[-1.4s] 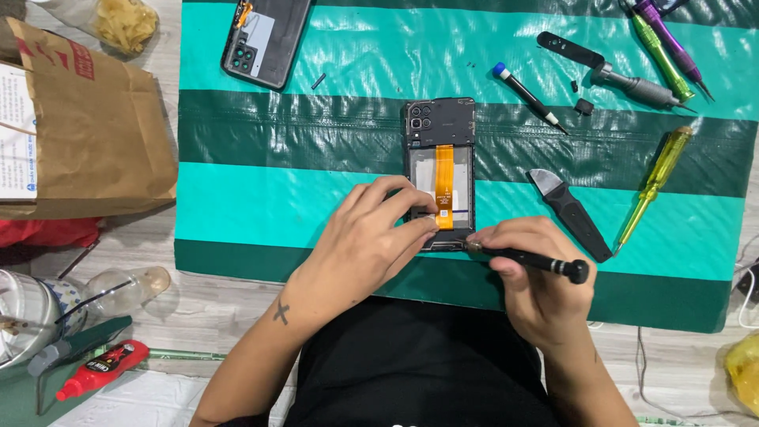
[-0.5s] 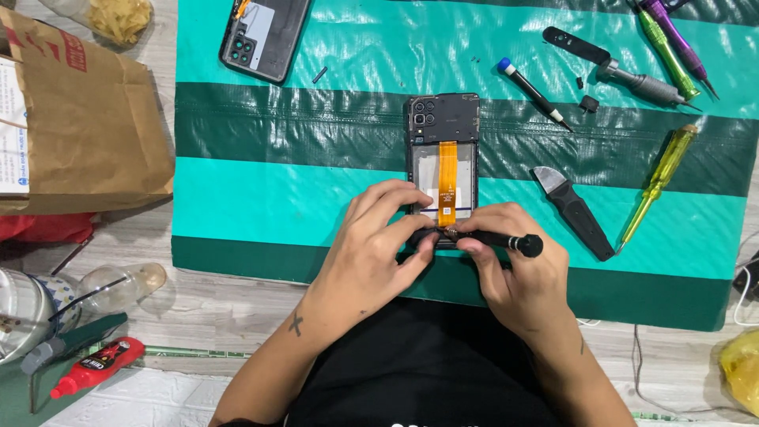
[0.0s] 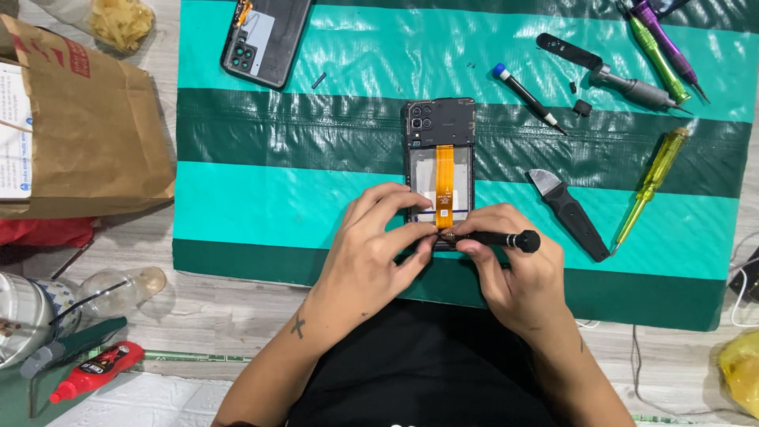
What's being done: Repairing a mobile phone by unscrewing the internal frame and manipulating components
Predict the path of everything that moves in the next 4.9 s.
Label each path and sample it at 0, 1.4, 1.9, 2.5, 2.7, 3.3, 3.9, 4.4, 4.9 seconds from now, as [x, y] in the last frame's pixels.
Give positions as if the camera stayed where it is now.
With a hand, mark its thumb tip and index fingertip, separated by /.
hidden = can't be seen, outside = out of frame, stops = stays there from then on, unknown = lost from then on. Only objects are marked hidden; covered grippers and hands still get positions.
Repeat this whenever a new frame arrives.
black precision screwdriver with silver rings: [496, 238] [548, 282] [559, 283] [543, 292] [536, 292] [535, 305] [540, 304] [528, 294] [482, 261]
left hand: [428, 246]/[435, 227] [443, 264]/[439, 254] [437, 265]/[434, 255] [434, 260]/[437, 249] [433, 257]/[436, 247] [432, 257]/[436, 256] [430, 265]/[434, 261] [432, 257]/[436, 252] [426, 244]/[435, 233]
right hand: [456, 241]/[461, 234] [517, 282]/[505, 264] [533, 289]/[516, 267] [503, 288]/[494, 271] [491, 289]/[483, 272] [494, 300]/[497, 292] [499, 302]/[507, 299] [486, 293]/[580, 291] [456, 263]/[517, 274]

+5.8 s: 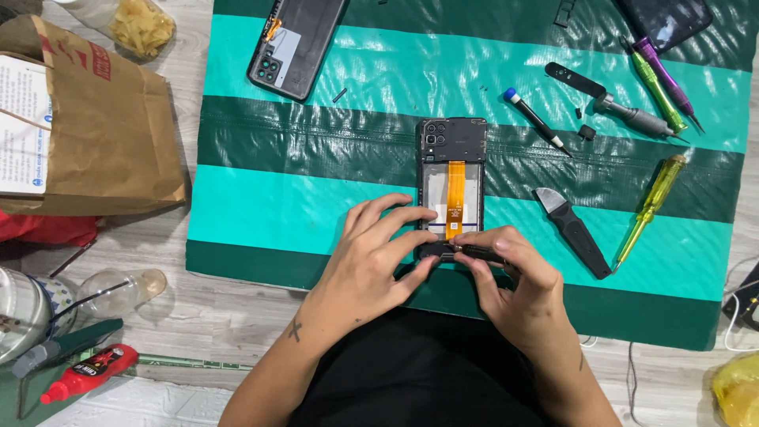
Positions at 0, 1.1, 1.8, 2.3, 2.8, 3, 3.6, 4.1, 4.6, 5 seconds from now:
black precision screwdriver with silver rings: [484, 253] [466, 254] [473, 249] [461, 254] [465, 249] [475, 243] [461, 252] [448, 259] [471, 258] [490, 256]
left hand: [430, 262]/[433, 240] [427, 267]/[435, 217] [430, 270]/[424, 241] [427, 272]/[420, 245] [427, 272]/[416, 244] [426, 272]/[418, 245] [423, 271]/[417, 241] [423, 272]/[423, 229] stops
right hand: [463, 261]/[500, 243] [437, 268]/[437, 241] [455, 257]/[455, 214] [446, 285]/[434, 228] [459, 274]/[443, 220] [452, 261]/[470, 217] [442, 296]/[415, 263] [453, 281]/[423, 240] [437, 290]/[418, 242] [452, 278]/[429, 246]

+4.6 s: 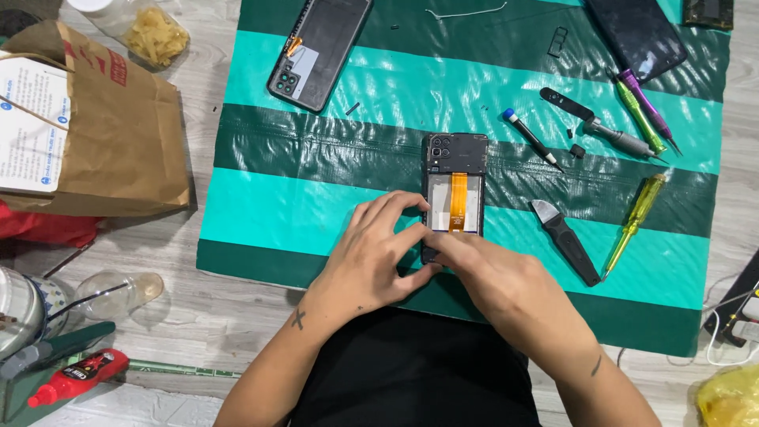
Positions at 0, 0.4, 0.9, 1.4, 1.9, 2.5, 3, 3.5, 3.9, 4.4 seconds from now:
black precision screwdriver with silver rings: [478, 252] [496, 251] [519, 249] [632, 274] [627, 263] [642, 271] [613, 287] [608, 280] [596, 285] [588, 289]
left hand: [431, 266]/[432, 228] [432, 266]/[430, 231] [435, 259]/[429, 232] [478, 113]/[476, 109] [472, 95]/[476, 84] [484, 221]/[495, 221] [495, 255]/[495, 252] [493, 253]/[491, 253] [492, 253]/[489, 249] [499, 250]/[500, 241]
right hand: [446, 281]/[432, 235] [459, 271]/[441, 240] [500, 263]/[542, 228] [593, 272]/[678, 255] [593, 262]/[672, 246] [601, 262]/[717, 263] [577, 282]/[684, 287] [572, 281]/[679, 267] [553, 284]/[645, 285] [530, 285]/[648, 305]

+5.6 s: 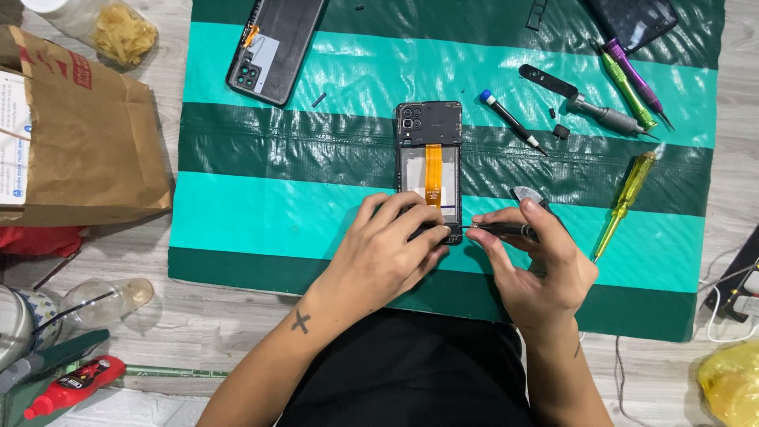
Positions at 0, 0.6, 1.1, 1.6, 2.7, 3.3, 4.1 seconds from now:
black precision screwdriver with silver rings: [505, 229] [483, 228] [470, 232] [470, 228] [537, 159] stops
left hand: [439, 246]/[443, 231] [442, 245]/[441, 226] [438, 245]/[440, 229] [440, 247]/[441, 230] [460, 254]/[471, 234] [540, 316]/[568, 298] [390, 286]/[399, 295]
right hand: [474, 233]/[528, 198] [483, 239]/[485, 197] [451, 234]/[465, 209] [466, 234]/[471, 197] [730, 279]/[673, 144] [681, 289]/[607, 154] [602, 243]/[626, 141]

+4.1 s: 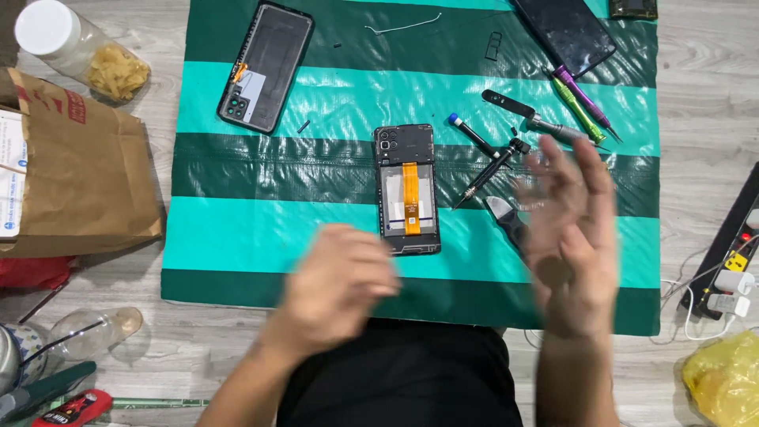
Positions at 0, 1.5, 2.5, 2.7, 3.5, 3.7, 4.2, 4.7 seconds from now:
black precision screwdriver with silver rings: [489, 171] [648, 81] [562, 158] [557, 163] [556, 184] [577, 179] [571, 169] [523, 201]
left hand: [378, 284]/[386, 292] [421, 103]/[425, 105] [448, 171]/[457, 169] [449, 173]/[455, 172] [447, 166]/[453, 166] [444, 161]/[448, 165] [446, 158]/[450, 164] [460, 161]/[463, 174]
right hand: [561, 233]/[576, 145] [661, 84]/[671, 29] [516, 175]/[520, 154] [506, 178]/[513, 158] [510, 190]/[512, 175] [525, 188]/[520, 172] [524, 175]/[520, 171] [470, 166]/[472, 165]

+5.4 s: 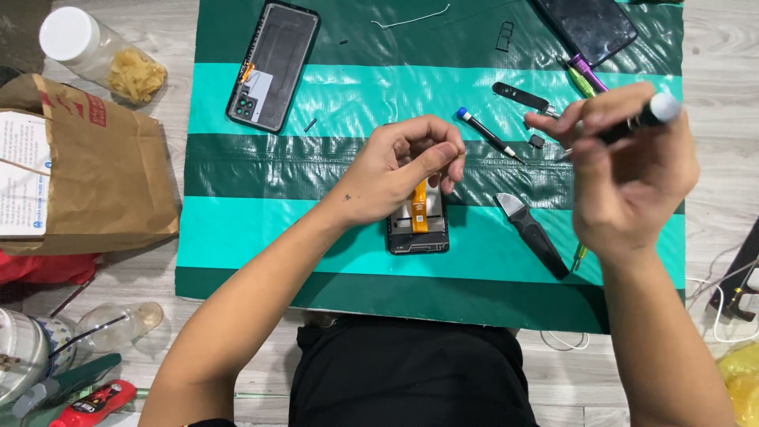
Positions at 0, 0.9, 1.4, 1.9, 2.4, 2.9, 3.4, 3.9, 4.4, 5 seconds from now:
black precision screwdriver with silver rings: [621, 128] [560, 171] [555, 175] [548, 167] [539, 168] [551, 159] [498, 190] [429, 217] [424, 220] [407, 224]
left hand: [454, 151]/[461, 158] [459, 163]/[468, 167] [458, 158]/[465, 164] [459, 157]/[466, 160] [458, 153]/[464, 159] [451, 147]/[465, 159] [374, 210]/[375, 187] [387, 256]/[380, 219] stops
right hand: [572, 132]/[600, 122] [526, 175]/[571, 159] [513, 172]/[567, 159] [493, 171]/[589, 156] [492, 164]/[573, 166] [490, 160]/[586, 137] [452, 203]/[520, 170] [411, 234]/[438, 196] [408, 236]/[429, 201] [407, 245]/[384, 214]

